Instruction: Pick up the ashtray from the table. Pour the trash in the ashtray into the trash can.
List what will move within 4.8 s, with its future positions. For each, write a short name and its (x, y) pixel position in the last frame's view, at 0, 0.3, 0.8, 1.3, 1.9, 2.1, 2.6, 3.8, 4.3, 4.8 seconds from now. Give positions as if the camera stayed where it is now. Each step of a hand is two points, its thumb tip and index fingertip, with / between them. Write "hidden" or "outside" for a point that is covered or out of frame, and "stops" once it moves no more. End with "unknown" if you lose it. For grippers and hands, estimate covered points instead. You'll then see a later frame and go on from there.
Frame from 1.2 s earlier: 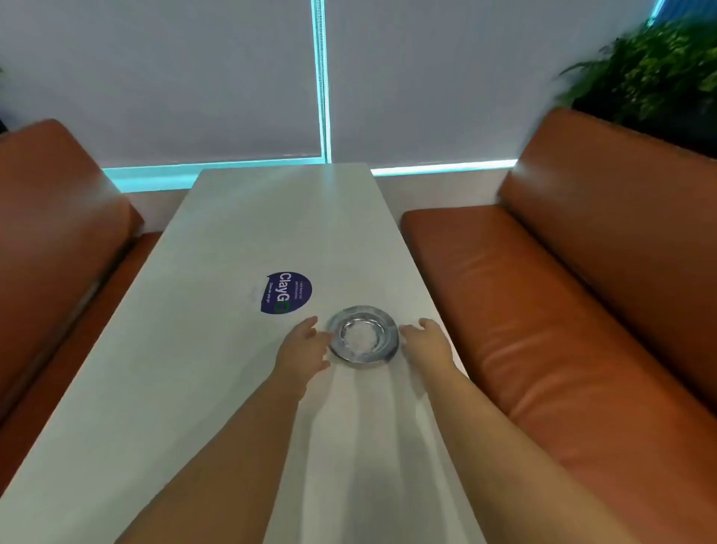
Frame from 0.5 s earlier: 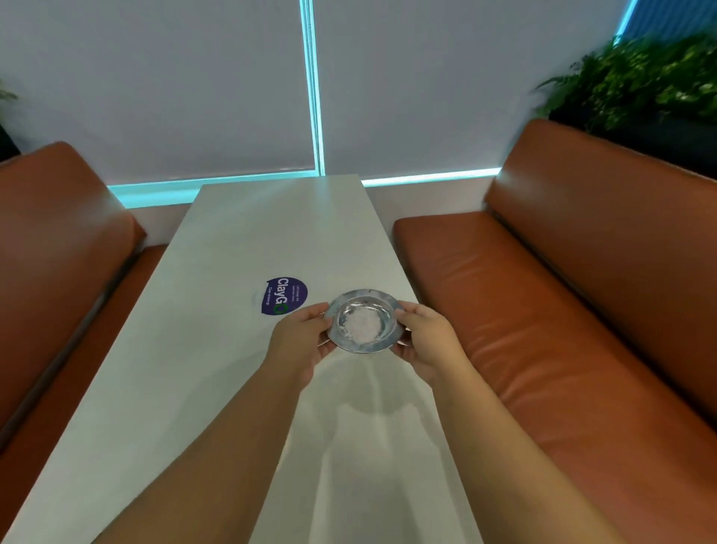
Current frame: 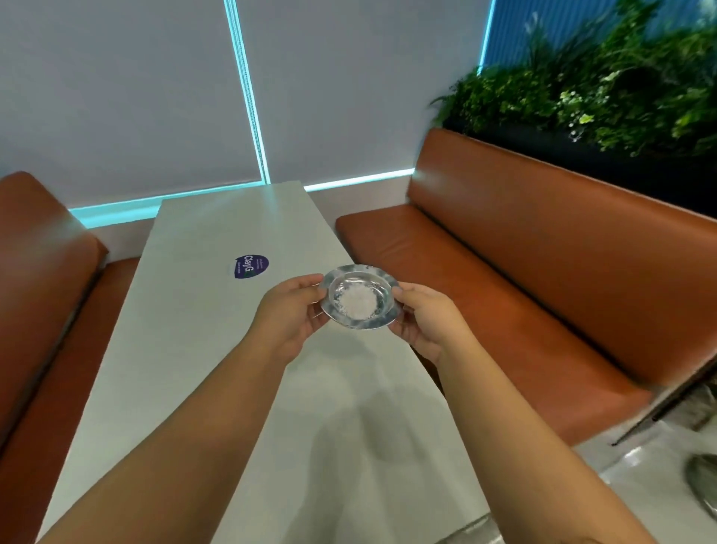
round metal ashtray: (360, 296) (458, 378) (620, 502) (523, 510) (492, 511) (483, 515) (482, 516) (490, 521) (491, 523) (484, 521)
white trash can swing lid: hidden (471, 506) (471, 506) (471, 506) (460, 472) (458, 470) (458, 469) (460, 473) stops
left hand: (327, 290)/(327, 279) (415, 366)/(420, 354) (580, 480)/(580, 469) (503, 499)/(502, 485) (453, 503)/(445, 451) (445, 492)/(444, 452) stops
right hand: (390, 293)/(377, 289) (489, 372)/(481, 368) (640, 492)/(645, 497) (541, 510)/(542, 513) (508, 507)/(512, 510) (491, 504)/(498, 510) stops

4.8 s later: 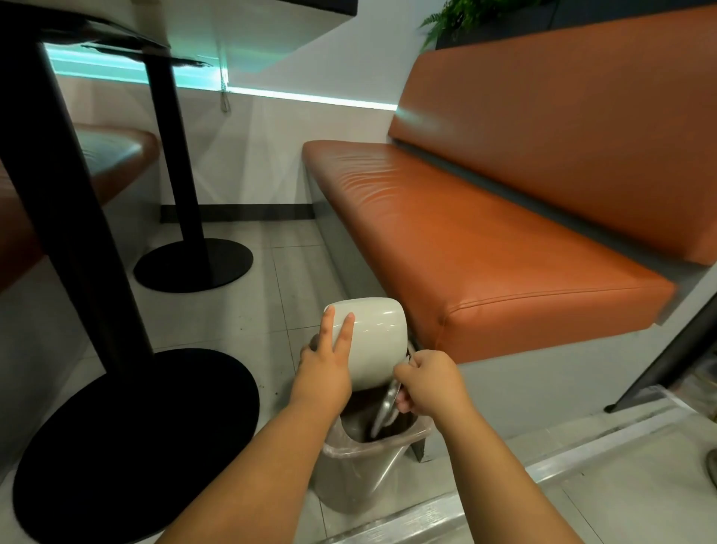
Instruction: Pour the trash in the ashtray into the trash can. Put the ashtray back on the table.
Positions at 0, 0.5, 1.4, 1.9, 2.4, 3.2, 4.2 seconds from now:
round metal ashtray: (388, 404) (407, 402) (458, 318) (616, 182) outside outside (110, 10)
white trash can swing lid: (366, 342) (368, 342) (369, 365) (369, 365) hidden hidden hidden
left hand: (337, 372)/(345, 309) (337, 374)/(346, 309) (433, 288)/(429, 312) (549, 165)/(568, 158) outside outside (76, 7)/(84, 5)
right hand: (402, 376)/(408, 385) (413, 385)/(422, 393) (481, 312)/(493, 333) (691, 170)/(644, 206) outside outside (146, 15)/(137, 17)

